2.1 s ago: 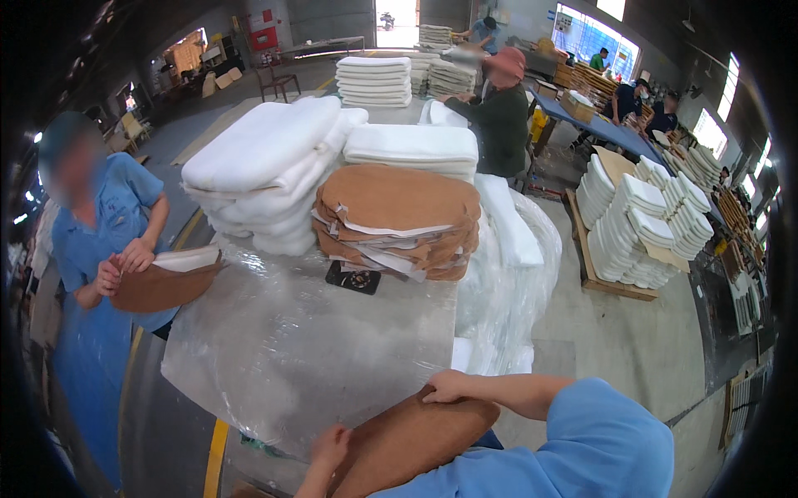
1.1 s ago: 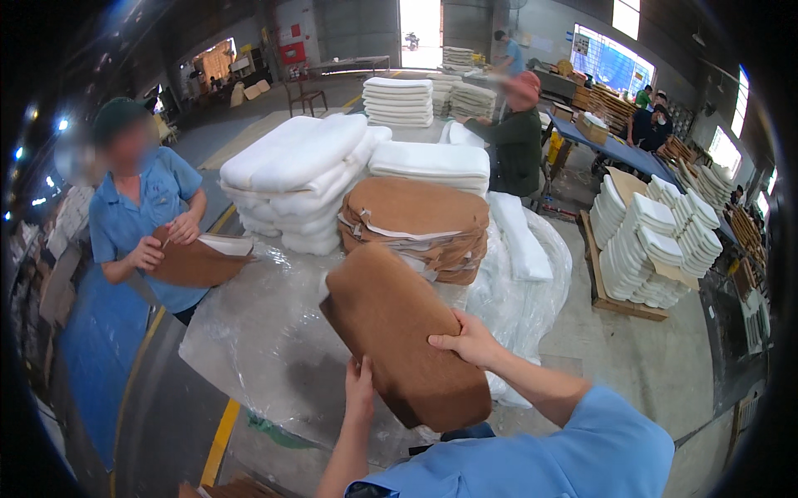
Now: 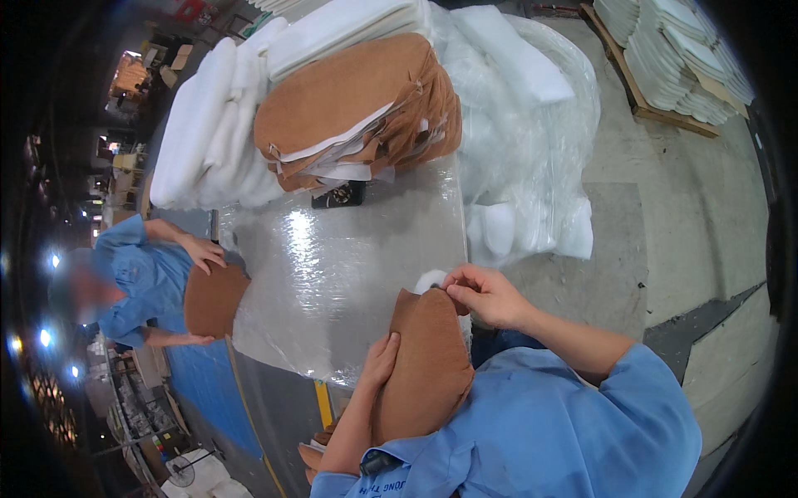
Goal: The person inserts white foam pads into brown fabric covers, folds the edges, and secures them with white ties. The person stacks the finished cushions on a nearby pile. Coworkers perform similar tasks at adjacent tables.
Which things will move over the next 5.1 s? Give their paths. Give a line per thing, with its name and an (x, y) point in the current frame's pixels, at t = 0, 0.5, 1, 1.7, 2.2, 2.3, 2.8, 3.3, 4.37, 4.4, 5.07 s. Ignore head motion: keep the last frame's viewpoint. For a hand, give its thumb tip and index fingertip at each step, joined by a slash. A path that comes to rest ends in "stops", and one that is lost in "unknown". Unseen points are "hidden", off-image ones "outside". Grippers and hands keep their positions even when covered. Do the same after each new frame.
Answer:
brown fabric-covered foam cushion: (421, 367) (445, 347) (443, 345) (444, 340) (439, 350) (437, 352) (441, 355) (443, 351) (441, 364) (443, 366) (455, 360)
left hand: (395, 332)/(403, 338) (423, 307)/(423, 292) (446, 303)/(461, 292) (456, 309)/(466, 300) (461, 310)/(470, 300) (460, 309)/(470, 301) (463, 310)/(474, 300) (458, 303)/(464, 288) (460, 303)/(458, 288) (463, 303)/(461, 290) (503, 285)/(493, 291)
right hand: (449, 291)/(445, 295) (461, 276)/(450, 266) (464, 276)/(460, 278) (478, 282)/(478, 283) (470, 286)/(475, 288) (469, 284)/(473, 288) (485, 283)/(482, 281) (488, 284)/(473, 281) (481, 291)/(480, 287) (483, 292)/(482, 289) (515, 287)/(516, 292)

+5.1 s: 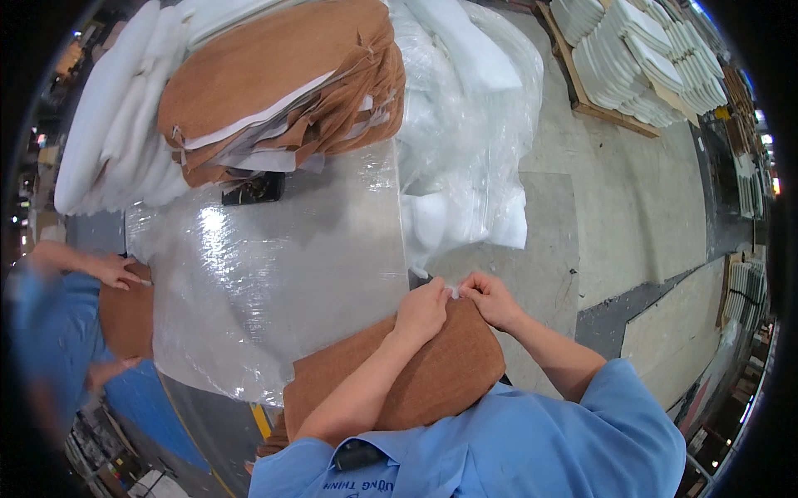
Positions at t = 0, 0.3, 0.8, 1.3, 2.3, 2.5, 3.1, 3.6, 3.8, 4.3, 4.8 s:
brown fabric-covered foam cushion: (401, 373) (407, 371) (396, 367) (400, 354) (371, 348) (374, 343) (370, 343) (362, 338) (376, 335) (393, 352) (421, 359)
left hand: (448, 289)/(437, 296) (446, 284)/(437, 291) (464, 280)/(452, 281) (461, 274)/(459, 278) (464, 272)/(461, 276) (465, 269)/(461, 273) (479, 267)/(465, 271) (473, 271)/(460, 267) (449, 280)/(440, 274) (426, 296)/(420, 296) (439, 283)/(439, 283)
right hand: (460, 289)/(461, 294) (449, 291)/(450, 296) (473, 282)/(473, 287) (462, 270)/(460, 277) (416, 244)/(416, 249) (416, 243)/(416, 248) (400, 245)/(400, 248) (411, 255)/(410, 257) (440, 278)/(437, 278) (437, 291)/(443, 288) (447, 265)/(441, 276)

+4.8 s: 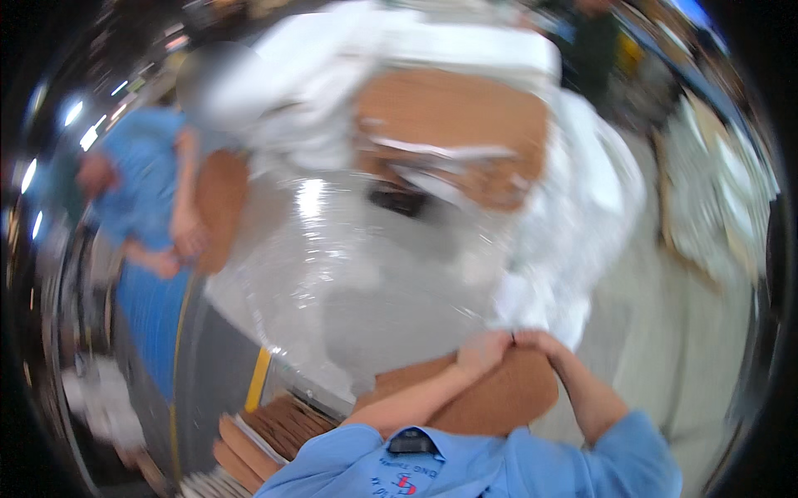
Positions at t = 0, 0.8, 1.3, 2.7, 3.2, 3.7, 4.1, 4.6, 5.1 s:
brown fabric-covered foam cushion: (459, 398) (473, 398) (480, 397) (419, 388) (431, 390) (433, 393) (428, 381) (433, 382) (428, 376)
left hand: (506, 342)/(504, 344) (522, 344)/(509, 353) (519, 337)/(508, 349) (433, 331)/(422, 338) (412, 362)/(407, 363) (396, 386)/(393, 382) (382, 375)/(379, 375) (374, 371)/(370, 379) (346, 417)/(351, 421)
right hand: (518, 331)/(507, 340) (529, 362)/(503, 359) (522, 349)/(499, 351) (461, 315)/(457, 323) (455, 342)/(465, 325) (460, 332)/(457, 329) (440, 316)/(451, 316) (430, 312)/(436, 310) (481, 325)/(496, 344)

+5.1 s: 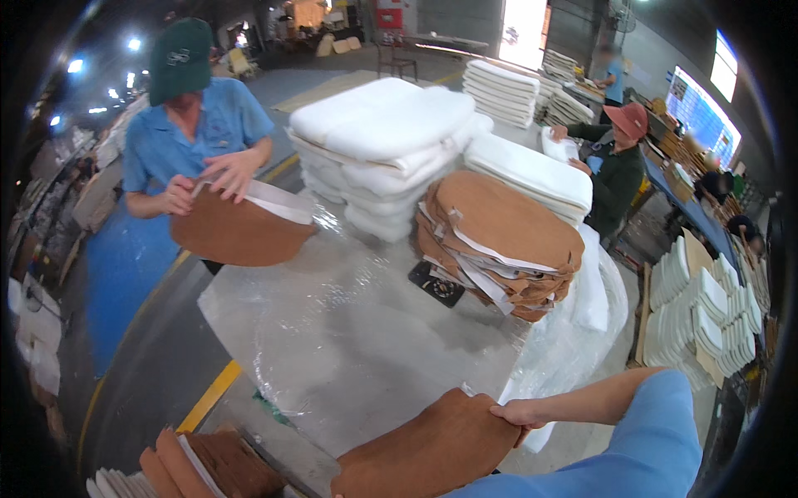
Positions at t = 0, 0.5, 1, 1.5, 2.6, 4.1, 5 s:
brown fabric-covered foam cushion: (426, 451) (444, 456) (435, 465) (431, 461) (433, 466) (419, 404) (442, 414)
left hand: (329, 477)/(329, 482) (348, 467)/(353, 476) (337, 484)/(344, 492) (338, 492)/(335, 492) (344, 484)/(346, 490) (393, 475)/(381, 446) (410, 476)/(400, 444)
right hand: (488, 409)/(493, 428) (475, 406)/(490, 426) (471, 403)/(489, 420) (489, 404)/(498, 414) (461, 408)/(479, 413) (406, 410)/(401, 404) (482, 342)/(491, 336)

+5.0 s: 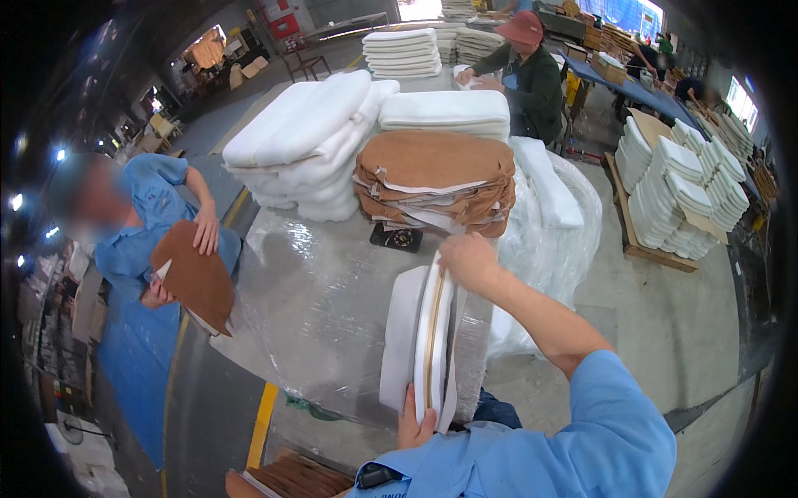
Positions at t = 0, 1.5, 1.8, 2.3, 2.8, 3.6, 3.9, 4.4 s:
brown fabric-covered foam cushion: (431, 342) (420, 335) (415, 339) (412, 333) (410, 323) (396, 314) stops
left hand: (431, 411)/(411, 386) (407, 251)/(411, 238) (403, 250)/(409, 241) (396, 248)/(406, 255) (388, 261)/(399, 270) (359, 253)/(374, 260) (357, 213)/(374, 230) (373, 239)/(388, 243)
right hand: (438, 266)/(445, 258) (425, 247)/(424, 259) (407, 250)/(410, 263) (402, 266)/(411, 274) (402, 291)/(412, 292) (402, 228)/(383, 239) (397, 216)/(381, 224) (361, 242)/(381, 209)

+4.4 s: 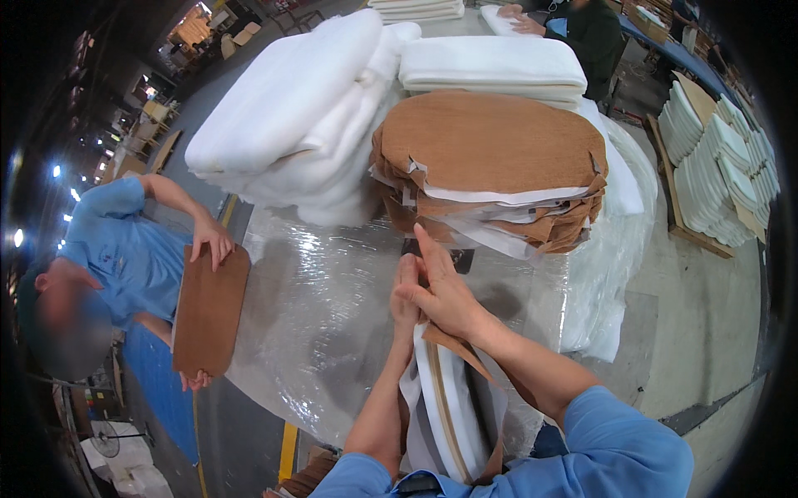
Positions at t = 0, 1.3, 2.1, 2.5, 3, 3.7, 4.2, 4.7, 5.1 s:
brown fabric-covered foam cushion: (446, 388) (424, 426) (470, 431) (485, 416) (475, 418) (463, 418) (452, 409) (450, 395) (448, 390)
left hand: (411, 265)/(431, 266) (372, 486)/(375, 460) (384, 286)/(411, 285) (406, 341)/(417, 312) (418, 342)/(409, 321) (417, 344)/(414, 351) (442, 246)/(473, 252) (338, 284)/(363, 255) (362, 275)/(384, 254)
right hand: (397, 290)/(422, 227) (496, 268)/(492, 289) (528, 450)/(513, 464) (458, 329)/(449, 303) (411, 304)/(412, 296) (427, 326)/(421, 323) (412, 338)/(411, 335) (432, 289)/(415, 295) (368, 257)/(358, 240)

